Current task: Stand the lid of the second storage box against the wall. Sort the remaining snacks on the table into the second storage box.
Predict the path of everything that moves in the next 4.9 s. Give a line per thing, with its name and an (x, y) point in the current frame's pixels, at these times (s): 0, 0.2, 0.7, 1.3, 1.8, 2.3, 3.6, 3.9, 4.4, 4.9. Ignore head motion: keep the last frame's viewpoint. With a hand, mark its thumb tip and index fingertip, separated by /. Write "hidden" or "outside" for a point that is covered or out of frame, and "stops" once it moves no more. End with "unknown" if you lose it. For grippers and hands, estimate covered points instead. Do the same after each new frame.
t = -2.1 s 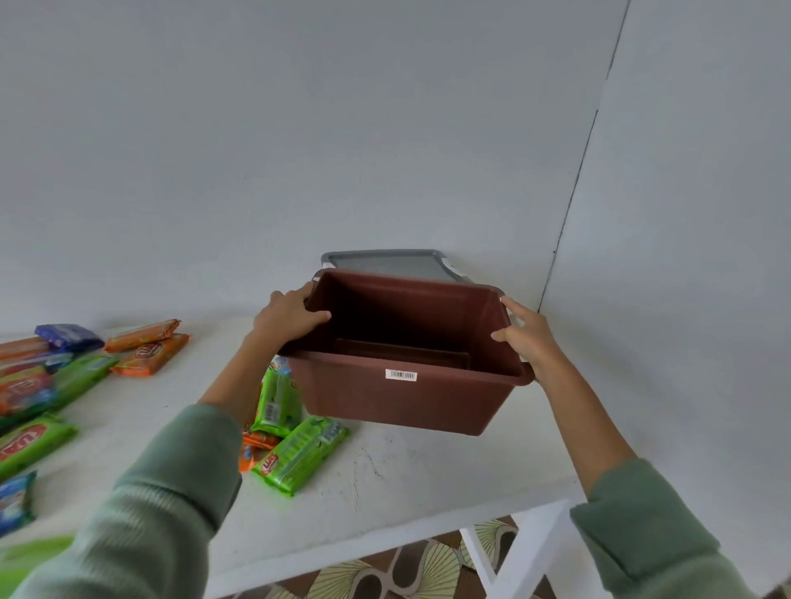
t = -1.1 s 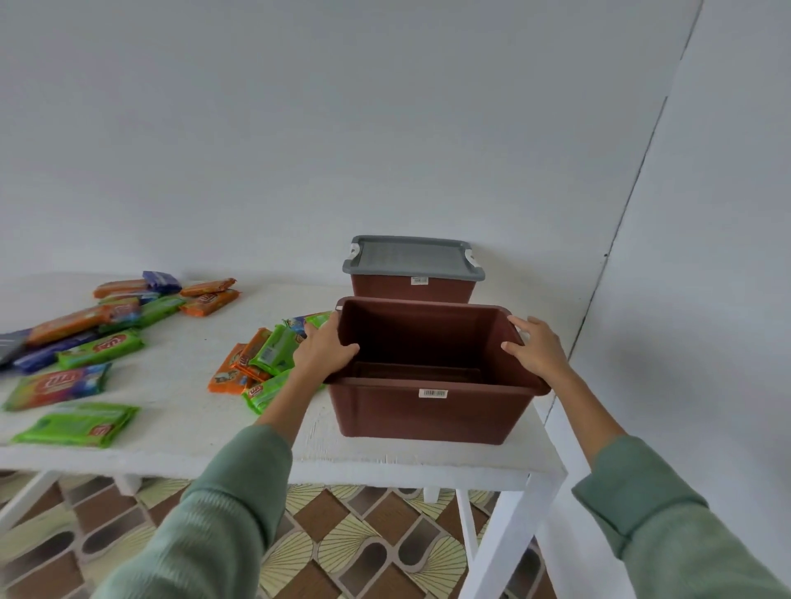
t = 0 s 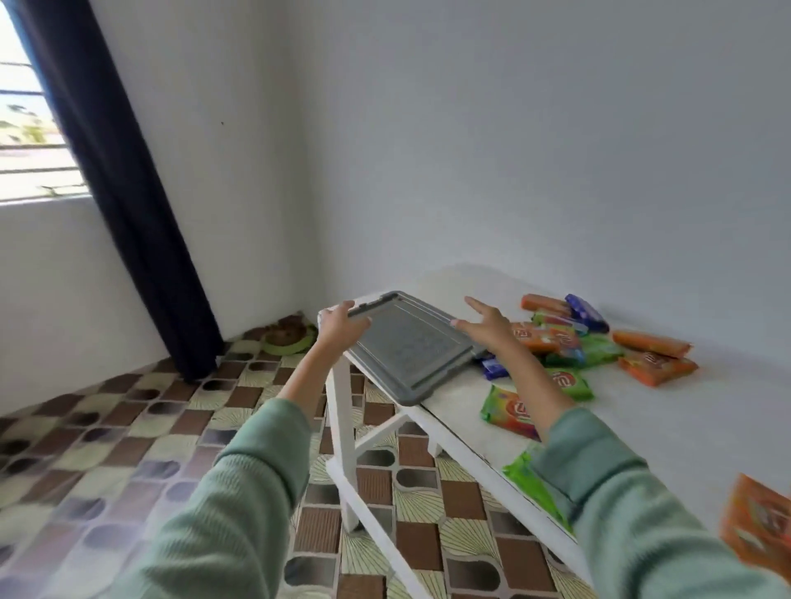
loose gray plastic lid: (408, 343) (408, 343) (398, 345) (570, 246) outside outside outside stops
green snack packet: (531, 482) (531, 482) (531, 482) (531, 482) (531, 482) (531, 482) (531, 482) (531, 482) (571, 486) (599, 496)
left hand: (368, 320)/(353, 303) (362, 334)/(344, 317) (384, 347)/(348, 334) (562, 263)/(523, 214) outside/(789, 260) outside (643, 494)/(644, 448) (616, 493)/(604, 474) (634, 479)/(603, 467) (628, 532)/(642, 489)
right hand: (451, 321)/(466, 299) (420, 329)/(438, 306) (422, 339)/(443, 311) (612, 274)/(654, 239) outside outside outside outside outside outside

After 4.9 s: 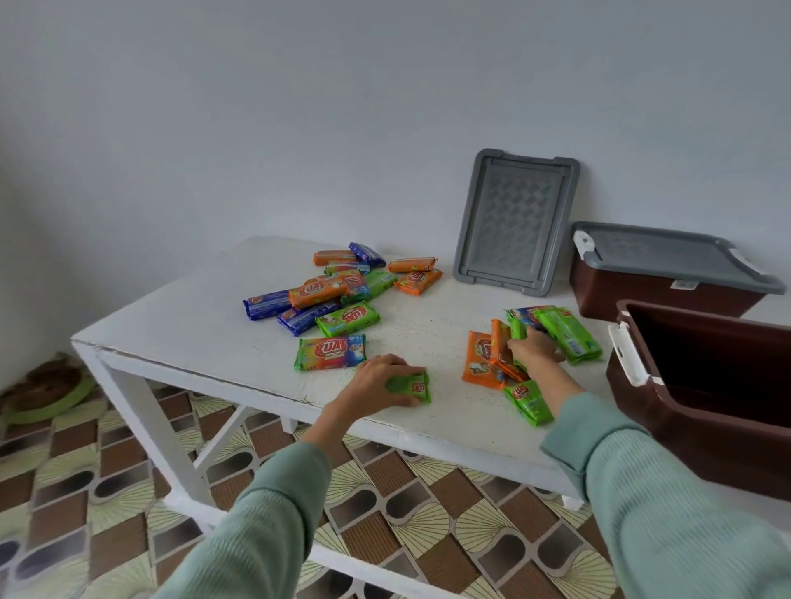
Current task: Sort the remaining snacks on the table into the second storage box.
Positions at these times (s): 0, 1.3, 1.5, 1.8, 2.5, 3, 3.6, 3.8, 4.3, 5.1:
green snack packet: (398, 387) (692, 385) (676, 391) stops
green snack packet: (519, 333) (735, 397) (725, 402) (726, 404) (739, 407) (736, 407) stops
rainbow snack packet: (330, 353) (330, 353) (330, 353) (330, 353) (330, 353) (330, 353) (330, 353) (332, 352) (363, 344) (689, 358)
orange snack packet: (503, 350) (503, 350) (503, 350) (503, 350) (503, 350) (503, 350) (503, 350) (518, 349) (511, 323) (770, 366)
left hand: (417, 400)/(421, 367) (710, 409)/(698, 365) (690, 412)/(686, 366) (692, 410)/(689, 373) (682, 407)/(683, 375) (568, 281)/(570, 275) (360, 367)/(349, 337) (357, 359)/(348, 331) (388, 342)/(365, 334) (703, 373)/(698, 340)
right hand: (509, 341)/(533, 327) (742, 396)/(717, 373) (740, 399)/(711, 373) (741, 403)/(711, 375) (731, 408)/(716, 379) (584, 286)/(578, 276) (465, 346)/(480, 318) (483, 339)/(499, 315) (493, 330)/(518, 301) (775, 392)/(731, 326)

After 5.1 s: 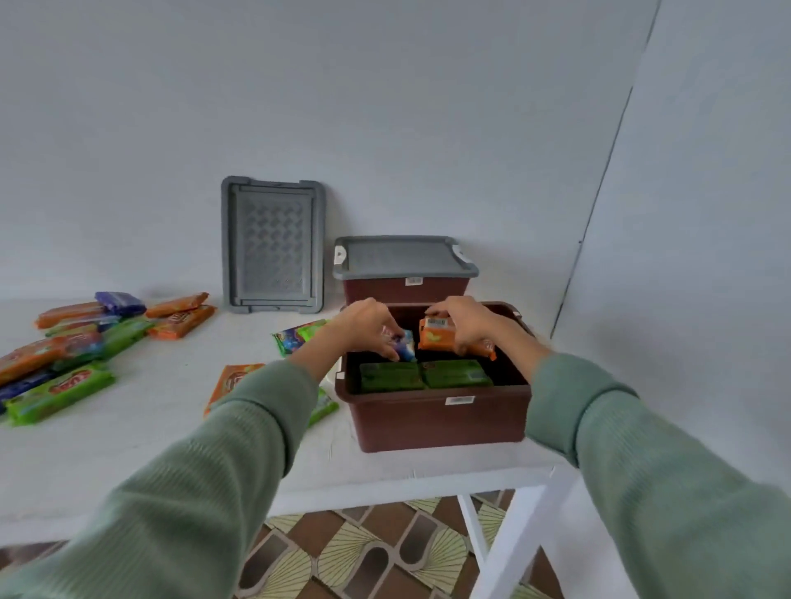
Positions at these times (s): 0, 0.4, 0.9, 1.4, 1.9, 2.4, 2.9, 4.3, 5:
rainbow snack packet: (395, 346) (407, 370) (414, 368) (398, 376) stops
orange snack packet: (455, 337) (454, 363) (448, 364) (456, 370) stops
orange snack packet: (230, 384) (230, 384) (230, 384) (230, 384) (230, 384) (237, 387) (233, 391) (402, 362) (407, 363)
green snack packet: (320, 406) (320, 406) (320, 406) (320, 406) (320, 406) (274, 423) (272, 427) (450, 361) (451, 360)
left hand: (401, 357)/(403, 329) (407, 384)/(410, 353) (412, 381)/(418, 351) (399, 311)/(399, 308) (236, 333)/(238, 330) (252, 400)/(254, 389) (241, 407)/(239, 374) (393, 370)/(416, 348) (391, 362)/(422, 329)
right hand: (455, 358)/(429, 310) (455, 367)/(440, 345) (452, 367)/(433, 344) (413, 326)/(414, 311) (261, 344)/(270, 324) (272, 407)/(299, 380) (248, 435)/(294, 385) (449, 374)/(425, 341) (464, 358)/(447, 330)

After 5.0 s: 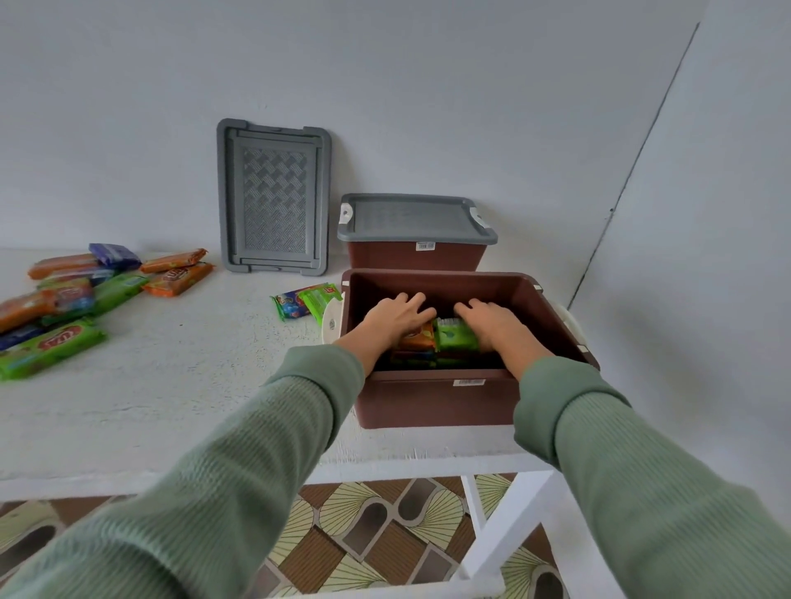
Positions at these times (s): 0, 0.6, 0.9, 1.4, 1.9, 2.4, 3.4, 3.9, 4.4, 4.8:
green snack packet: (460, 335) (458, 333) (476, 342) stops
orange snack packet: (25, 310) (25, 310) (25, 310) (25, 310) (8, 321) (29, 319) (422, 305) (414, 324) (414, 324) (400, 329)
green snack packet: (319, 300) (319, 300) (319, 300) (319, 300) (339, 317) (333, 316) (497, 304) (468, 323) (470, 323) (476, 327)
left hand: (395, 335)/(430, 300) (396, 336)/(428, 303) (409, 297)/(407, 288) (176, 266)/(179, 258) (39, 326)/(26, 301) (23, 332)/(14, 300) (423, 317)/(448, 283) (406, 337)/(436, 306) (421, 340)/(438, 301) (353, 254)/(354, 254)
right hand: (474, 334)/(458, 302) (471, 335)/(480, 300) (425, 307)/(459, 298) (287, 257)/(307, 246) (317, 331)/(327, 277) (308, 323)/(325, 285) (481, 326)/(467, 275) (471, 343)/(448, 303) (454, 336)/(456, 309) (395, 251)/(389, 241)

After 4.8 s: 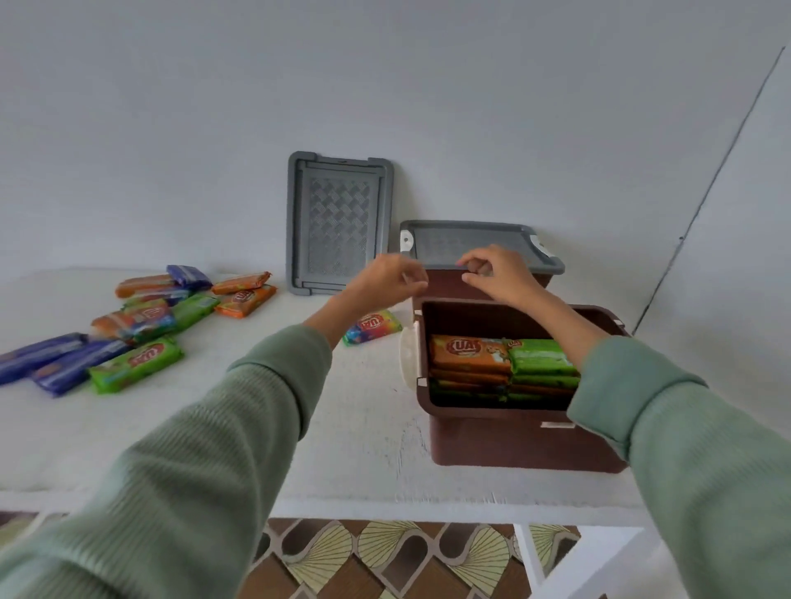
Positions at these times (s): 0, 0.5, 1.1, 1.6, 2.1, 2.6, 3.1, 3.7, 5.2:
green snack packet: (136, 364) (136, 364) (153, 358) (181, 355) (364, 268) (474, 331) (485, 348) (477, 339) (477, 339)
rainbow snack packet: (372, 327) (372, 327) (360, 333) (361, 323) (451, 257) (558, 335) (549, 348) stops
left hand: (425, 283)/(425, 282) (201, 296)/(206, 293) (168, 369)/(157, 342) (203, 347)/(178, 337) (380, 279)/(383, 241) (482, 349)/(499, 314) (500, 366)/(511, 329) (510, 335)/(502, 314) (171, 304)/(145, 296)
right hand: (465, 280)/(459, 270) (330, 305)/(326, 284) (370, 342)/(333, 320) (339, 332)/(338, 294) (430, 270)/(420, 219) (539, 354)/(516, 292) (541, 366)/(527, 332) (510, 328)/(518, 318) (220, 291)/(220, 276)

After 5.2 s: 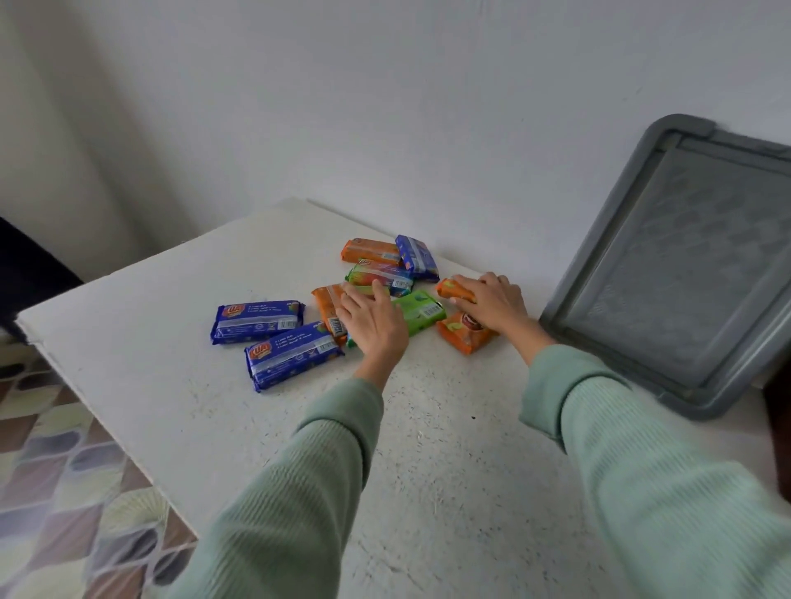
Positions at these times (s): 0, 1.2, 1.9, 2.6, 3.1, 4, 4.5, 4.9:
rainbow snack packet: (362, 311) hidden outside outside outside outside hidden hidden
orange snack packet: (462, 291) hidden outside outside outside hidden hidden hidden

